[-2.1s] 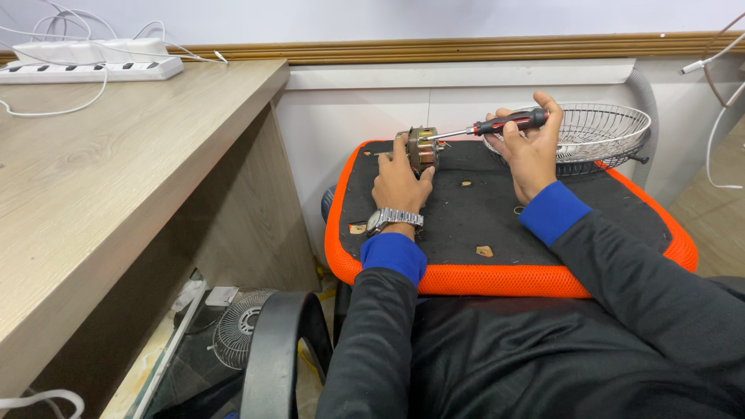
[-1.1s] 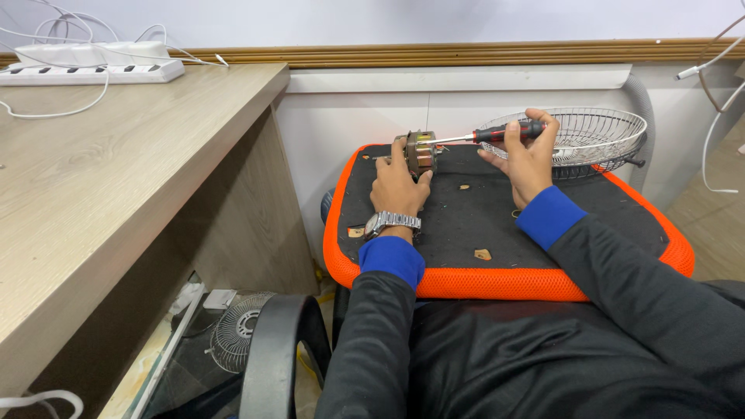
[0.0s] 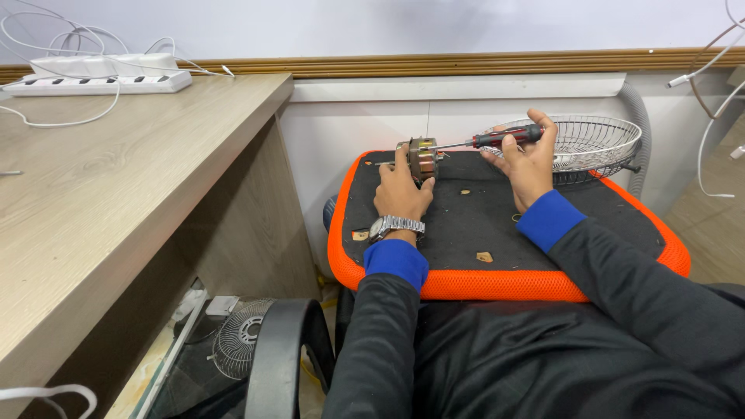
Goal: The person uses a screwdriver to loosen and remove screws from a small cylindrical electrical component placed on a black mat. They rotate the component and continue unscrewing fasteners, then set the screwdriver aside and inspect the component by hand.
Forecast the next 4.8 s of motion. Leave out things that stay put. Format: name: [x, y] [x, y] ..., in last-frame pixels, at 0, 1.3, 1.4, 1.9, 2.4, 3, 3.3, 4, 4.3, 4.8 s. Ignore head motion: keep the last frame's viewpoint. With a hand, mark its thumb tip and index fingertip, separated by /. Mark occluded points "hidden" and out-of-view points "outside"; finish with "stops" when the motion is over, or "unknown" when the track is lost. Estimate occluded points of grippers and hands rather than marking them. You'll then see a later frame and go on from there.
right hand: [507, 138]/[530, 114] [514, 134]/[531, 116] [510, 133]/[530, 111] [506, 133]/[528, 108] [505, 132]/[528, 111] [511, 129]/[526, 115] [505, 130]/[527, 113] [514, 134]/[529, 112] [512, 126]/[524, 119] [520, 122]/[528, 124]

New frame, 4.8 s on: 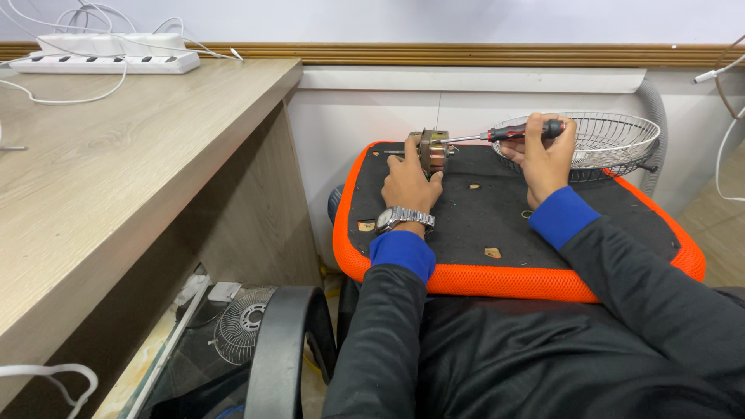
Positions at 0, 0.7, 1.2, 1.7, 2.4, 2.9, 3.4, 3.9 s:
small cylindrical metal motor: [431, 151] [428, 149] [428, 150] [427, 145] [444, 147] [455, 157] [446, 154] [446, 153]
red and black screwdriver: [502, 134] [499, 130] [496, 129] [498, 132] [528, 122] [527, 123] [529, 123] [533, 135]
left hand: [439, 178]/[416, 137] [440, 177]/[414, 136] [438, 179]/[412, 137] [449, 159]/[413, 138] [455, 169]/[427, 131] [441, 174]/[449, 135] [458, 179]/[432, 138] [452, 179]/[434, 137]
right hand: [534, 116]/[542, 118] [529, 123]/[549, 105] [519, 121]/[542, 102] [520, 119]/[542, 109] [548, 117]/[581, 106] [549, 114]/[580, 105] [550, 114]/[581, 105] [569, 115]/[583, 107]

